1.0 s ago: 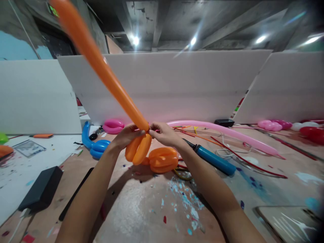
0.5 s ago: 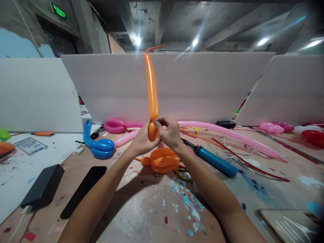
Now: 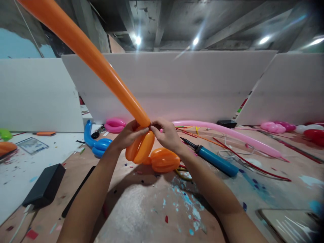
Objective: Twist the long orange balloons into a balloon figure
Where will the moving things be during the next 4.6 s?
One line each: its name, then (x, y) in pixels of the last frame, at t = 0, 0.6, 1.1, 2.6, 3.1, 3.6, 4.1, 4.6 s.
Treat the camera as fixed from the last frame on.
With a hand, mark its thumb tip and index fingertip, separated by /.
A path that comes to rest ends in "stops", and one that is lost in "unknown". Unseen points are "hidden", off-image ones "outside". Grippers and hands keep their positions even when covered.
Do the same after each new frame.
long orange balloon: (119, 91) (108, 107) (97, 130) (100, 106) (93, 103) (98, 103) (118, 113) (124, 103)
left hand: (148, 129)/(149, 123) (147, 137)/(145, 129) (145, 129)/(137, 123) (141, 123)/(139, 120) (135, 120)/(132, 117) (143, 123)/(140, 121) (147, 125)/(146, 123) (151, 127)/(150, 123)
right hand: (151, 127)/(148, 127) (150, 130)/(149, 132) (150, 128)/(148, 129) (153, 128)/(155, 129) (174, 130)/(173, 132) (149, 134)/(150, 134) (150, 129)/(147, 126) (152, 126)/(151, 126)

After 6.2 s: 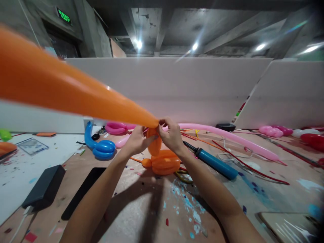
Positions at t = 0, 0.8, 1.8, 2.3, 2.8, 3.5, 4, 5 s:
long orange balloon: (99, 99) (108, 150) (126, 110) (132, 110) (147, 102) (175, 111) (171, 116) (171, 114)
left hand: (158, 136)/(159, 128) (154, 135)/(151, 128) (148, 134)/(146, 128) (148, 135)/(151, 130) (154, 135)/(156, 131) (155, 134)/(152, 121) (150, 139)/(149, 131) (142, 121)/(136, 119)
right hand: (157, 125)/(155, 125) (155, 131)/(156, 131) (152, 133)/(154, 128) (151, 133)/(150, 131) (149, 130)/(150, 123) (165, 116)/(164, 115) (172, 112)/(172, 114) (177, 111)/(177, 113)

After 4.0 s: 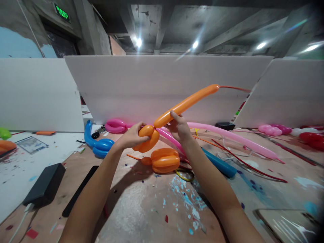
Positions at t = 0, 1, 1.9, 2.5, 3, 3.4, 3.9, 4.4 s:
long orange balloon: (171, 114) (171, 113) (146, 125) (157, 124) (166, 118) (168, 117) (165, 128) (162, 129)
left hand: (149, 138)/(149, 129) (142, 120)/(136, 118) (129, 114)/(131, 109) (144, 133)/(142, 116) (159, 142)/(151, 122) (152, 138)/(151, 126) (155, 152)/(162, 143) (153, 148)/(164, 144)
right hand: (172, 111)/(172, 112) (178, 109)/(177, 111) (153, 125)/(147, 122) (165, 116)/(166, 117) (160, 128)/(160, 118) (150, 129)/(155, 128) (154, 144)/(156, 142) (158, 144)/(149, 125)

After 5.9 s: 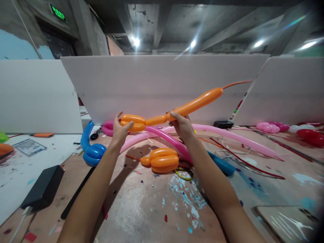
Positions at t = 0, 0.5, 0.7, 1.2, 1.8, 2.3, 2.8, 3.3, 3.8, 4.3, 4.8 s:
long orange balloon: (167, 118) (174, 114) (174, 114) (189, 110) (173, 113) (180, 110) (189, 105) (180, 100) (147, 88) (123, 118) (117, 115)
left hand: (133, 121)/(123, 111) (134, 119)/(133, 115) (133, 118)/(136, 114) (149, 129)/(147, 122) (145, 128)/(147, 124) (147, 128)/(147, 126) (147, 128)/(148, 126) (150, 132)/(150, 128) (154, 129)/(151, 124) (147, 126)/(148, 123) (145, 120)/(144, 118)
right hand: (171, 112)/(173, 112) (165, 115)/(164, 116) (161, 119)/(159, 117) (155, 120)/(156, 120) (157, 115)/(152, 120) (158, 114)/(156, 118) (155, 118)/(154, 121) (157, 118)/(157, 118) (148, 132)/(149, 127) (151, 127)/(150, 124) (146, 131)/(148, 124)

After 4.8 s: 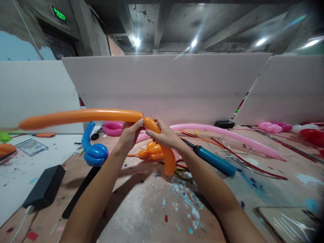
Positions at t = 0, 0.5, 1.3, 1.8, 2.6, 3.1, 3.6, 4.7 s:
long orange balloon: (116, 115) (125, 114) (105, 135) (100, 153) (98, 152) (94, 155) (93, 156) (92, 152)
left hand: (145, 120)/(144, 118) (132, 117)/(134, 128) (141, 127)/(139, 119) (155, 138)/(151, 131) (150, 137)/(149, 131) (146, 134)/(144, 127) (153, 141)/(150, 131) (150, 137)/(154, 134)
right hand: (146, 131)/(148, 124) (155, 126)/(156, 127) (154, 126)/(158, 135) (153, 126)/(157, 136) (153, 127)/(157, 139) (158, 120)/(156, 138) (153, 126)/(161, 135) (151, 124)/(154, 136)

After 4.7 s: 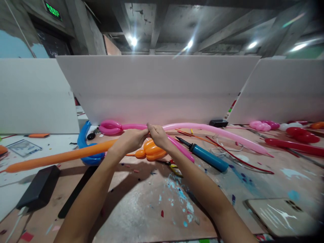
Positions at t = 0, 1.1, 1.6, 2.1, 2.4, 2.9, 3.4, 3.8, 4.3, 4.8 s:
long orange balloon: (89, 151) (127, 117) (138, 122) (148, 130) (156, 113) (147, 97) (137, 94) (128, 93) (100, 103) (97, 107)
left hand: (146, 136)/(150, 133) (135, 120)/(128, 110) (155, 134)/(135, 105) unknown
right hand: (147, 123)/(151, 135) (156, 120)/(149, 128) (143, 131)/(145, 126) (153, 118)/(139, 122) (157, 118)/(158, 112) (152, 120)/(150, 121) (150, 122)/(148, 125) (149, 123)/(148, 126) (164, 113)/(163, 116) (146, 127)/(146, 129)

